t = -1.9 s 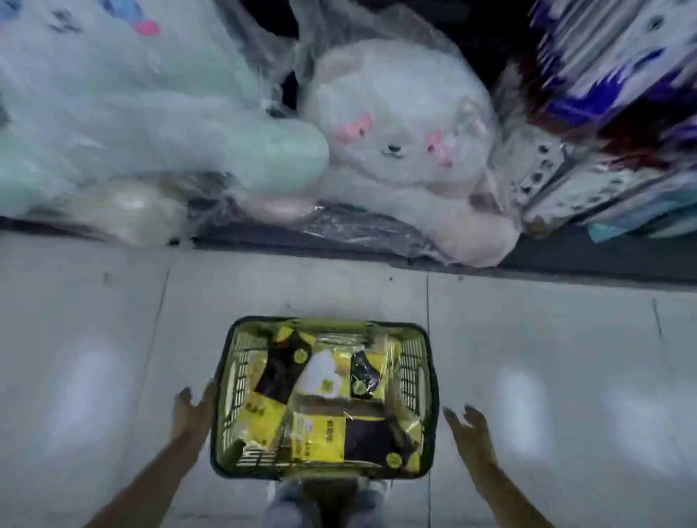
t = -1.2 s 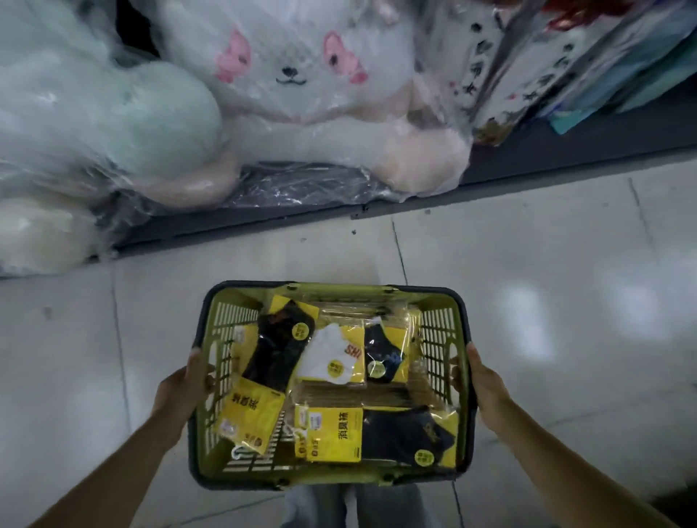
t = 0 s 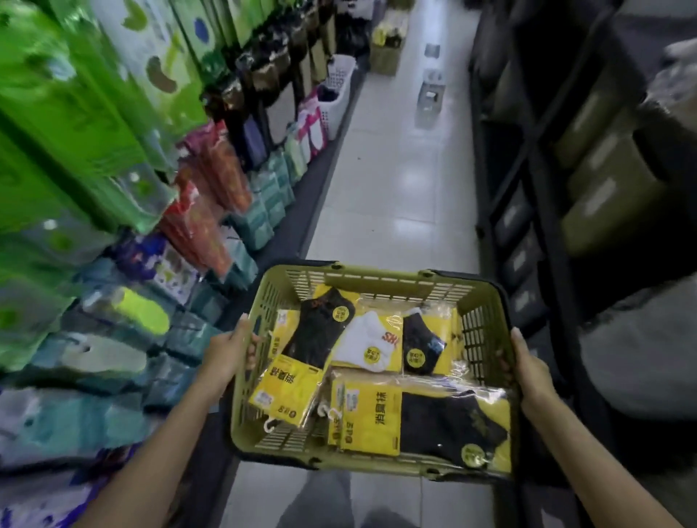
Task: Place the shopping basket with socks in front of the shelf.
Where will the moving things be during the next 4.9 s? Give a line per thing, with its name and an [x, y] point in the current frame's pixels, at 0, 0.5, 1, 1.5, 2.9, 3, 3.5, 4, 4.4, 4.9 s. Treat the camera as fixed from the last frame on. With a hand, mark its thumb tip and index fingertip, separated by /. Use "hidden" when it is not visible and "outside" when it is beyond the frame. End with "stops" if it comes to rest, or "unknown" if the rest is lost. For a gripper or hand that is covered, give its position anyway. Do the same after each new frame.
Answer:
green shopping basket: [372, 370] [406, 179] [420, 75] [433, 19] outside outside outside outside [382, 47] [381, 75]
yellow pack of black socks, gold logo: [423, 425] [436, 227] [444, 112] [451, 48] outside outside outside outside [392, 44] [391, 71]
yellow pack of white socks, red logo: [366, 341] [405, 162] [418, 64] [432, 10] outside outside outside outside [376, 48] [374, 75]
yellow pack of black socks, blue logo: [425, 342] [445, 183] [449, 83] [455, 26] outside outside outside outside [375, 43] [375, 69]
left hand: [247, 316]/[259, 347] [322, 149]/[328, 172] [353, 66]/[359, 85] [381, 10]/[385, 24] outside outside outside [369, 9]/[378, 10] [368, 57]/[376, 58] [367, 79]/[372, 88]
right hand: [510, 329]/[495, 355] [506, 175]/[492, 193] [494, 71]/[485, 85] [493, 18]/[485, 28] outside outside outside outside [372, 36]/[380, 40] [368, 59]/[375, 68]

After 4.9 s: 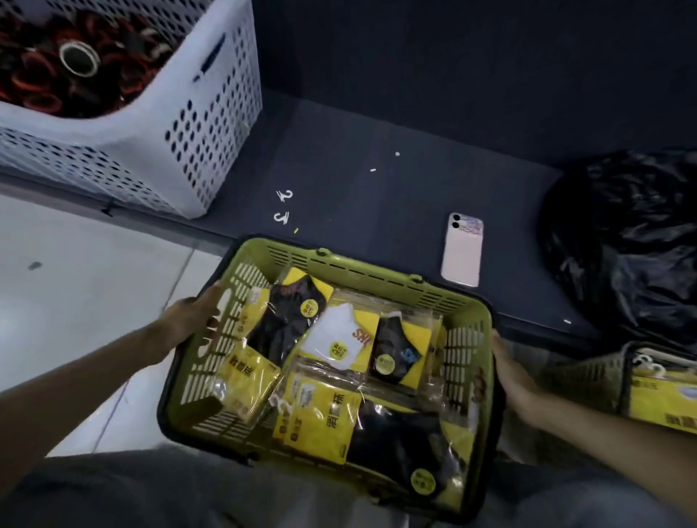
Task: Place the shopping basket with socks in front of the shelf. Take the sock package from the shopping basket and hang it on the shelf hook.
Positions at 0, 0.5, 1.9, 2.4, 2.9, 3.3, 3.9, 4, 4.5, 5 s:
yellow pack of black socks, gold logo: [372, 438] [373, 447] [323, 283] hidden outside outside hidden hidden hidden hidden
left hand: [227, 278]/[227, 314] [316, 362]/[310, 356] [270, 97]/[246, 22] unknown
right hand: [493, 328]/[467, 366] [377, 383]/[381, 356] [358, 141]/[369, 92] unknown

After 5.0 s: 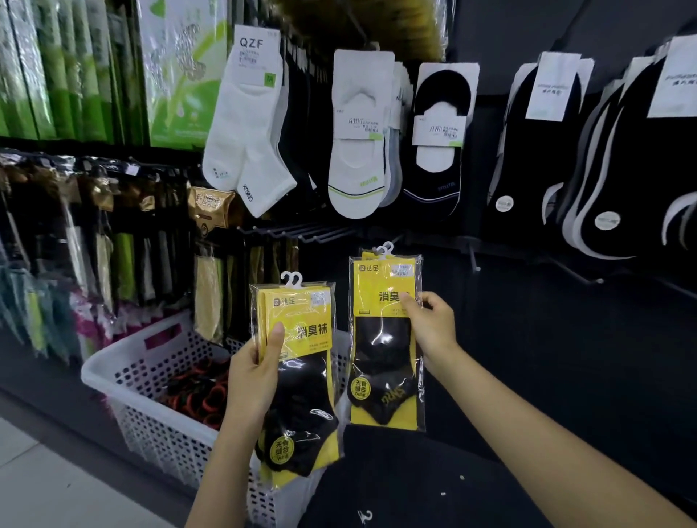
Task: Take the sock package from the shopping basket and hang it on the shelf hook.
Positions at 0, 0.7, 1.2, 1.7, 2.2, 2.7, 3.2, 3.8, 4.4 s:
yellow pack of black socks, gold logo: [387, 342] [388, 292] [388, 292] hidden hidden hidden hidden hidden hidden
yellow pack of black socks, gold logo: [300, 383] [338, 401] [394, 363] [388, 335] [383, 301] hidden hidden hidden hidden
yellow pack of black socks, gold logo: hidden hidden [315, 376] [306, 376] [338, 383] [396, 352] [380, 329] [373, 362] [373, 362]
left hand: [280, 324]/[263, 364] [325, 334]/[327, 330] [297, 323]/[305, 321] [285, 322]/[289, 337] [323, 330]/[334, 337] [356, 341]/[363, 322] [343, 373]/[343, 357] outside outside
right hand: [401, 292]/[402, 304] [368, 340]/[363, 345] [416, 307]/[413, 310] [404, 286]/[404, 292] [387, 323]/[379, 330] [415, 308]/[409, 312] [403, 311]/[407, 312] outside outside

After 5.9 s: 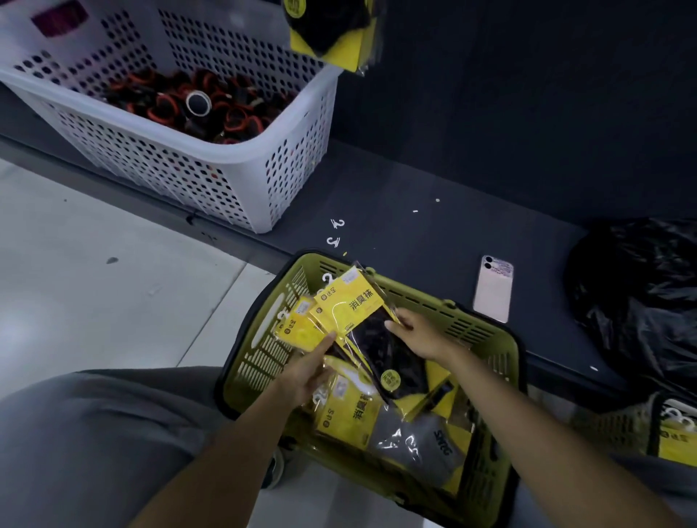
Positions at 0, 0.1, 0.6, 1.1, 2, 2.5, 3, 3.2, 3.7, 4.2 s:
yellow pack of black socks: [381, 343] [383, 352] [426, 313] [415, 344] outside outside outside outside outside hidden
left hand: [340, 339]/[337, 355] [343, 342]/[341, 351] [391, 293]/[383, 261] [388, 330]/[381, 292] outside outside outside outside outside outside
right hand: [386, 322]/[386, 319] [387, 332]/[384, 325] [421, 283]/[421, 262] [413, 308]/[426, 279] outside outside outside outside outside outside

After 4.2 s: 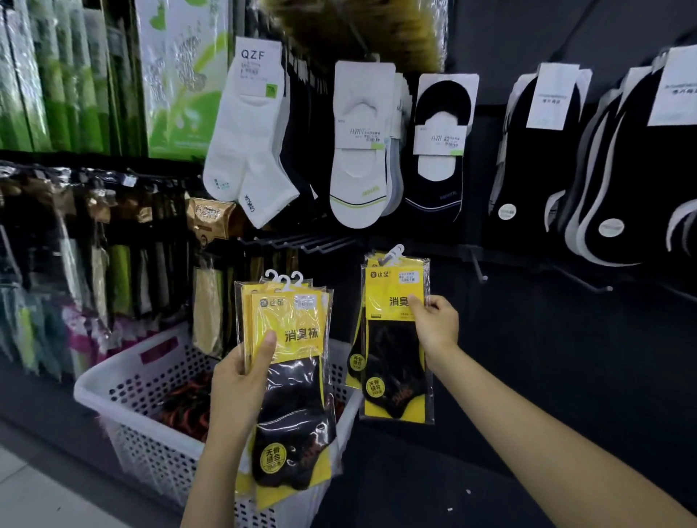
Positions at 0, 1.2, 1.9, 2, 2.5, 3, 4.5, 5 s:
yellow pack of black socks, red logo: [396, 342] [396, 269] hidden hidden hidden hidden hidden hidden
yellow pack of black socks, red logo: [292, 394] [426, 396] [392, 328] [400, 308] [400, 308] hidden hidden hidden
yellow pack of white socks, red logo: hidden [321, 400] [301, 404] [307, 403] [358, 407] [398, 359] hidden hidden
yellow pack of black socks, blue logo: hidden hidden hidden hidden hidden [293, 375] [385, 353] [394, 317]
left hand: [274, 335]/[262, 381] [304, 338]/[313, 363] [289, 339]/[303, 356] [292, 339]/[307, 352] [336, 343]/[349, 344] [264, 333]/[271, 372] [357, 340]/[348, 318] [377, 302]/[366, 288]
right hand: [412, 294]/[413, 300] [417, 312]/[412, 312] [417, 310]/[431, 317] [417, 321]/[430, 328] [377, 343]/[373, 346] [410, 301]/[409, 313] [398, 313]/[396, 321] [404, 291]/[402, 304]

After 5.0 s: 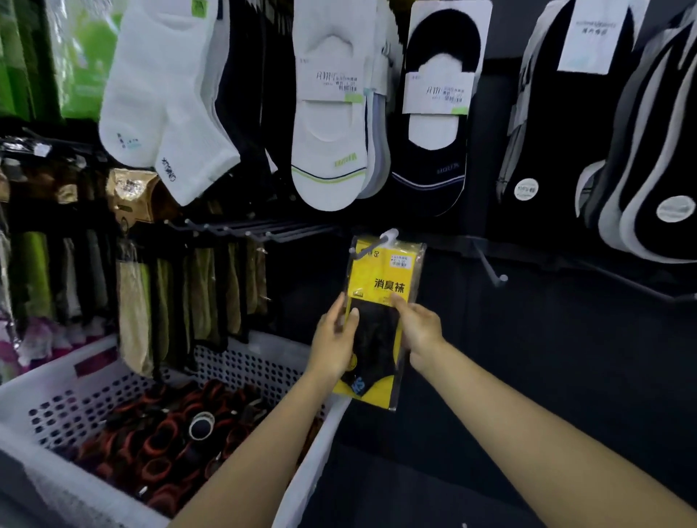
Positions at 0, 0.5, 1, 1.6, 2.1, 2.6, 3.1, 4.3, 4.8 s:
yellow pack of white socks, green logo: hidden hidden outside outside outside hidden hidden [371, 336] [382, 292]
yellow pack of black socks, red logo: hidden hidden hidden hidden hidden hidden hidden [266, 460] [331, 497]
bunch of yellow sock packs: hidden hidden hidden hidden outside [370, 454] [281, 407] [186, 378] [238, 431]
left hand: [356, 307]/[343, 288] [375, 438]/[362, 408] outside outside outside [409, 458]/[411, 446] [326, 404]/[332, 386] [225, 367]/[211, 450] [230, 387]/[236, 443]
right hand: [390, 293]/[387, 309] [462, 429]/[458, 426] outside outside outside [566, 474]/[562, 425] [405, 390]/[392, 380] [393, 342]/[384, 344] [365, 364]/[355, 356]

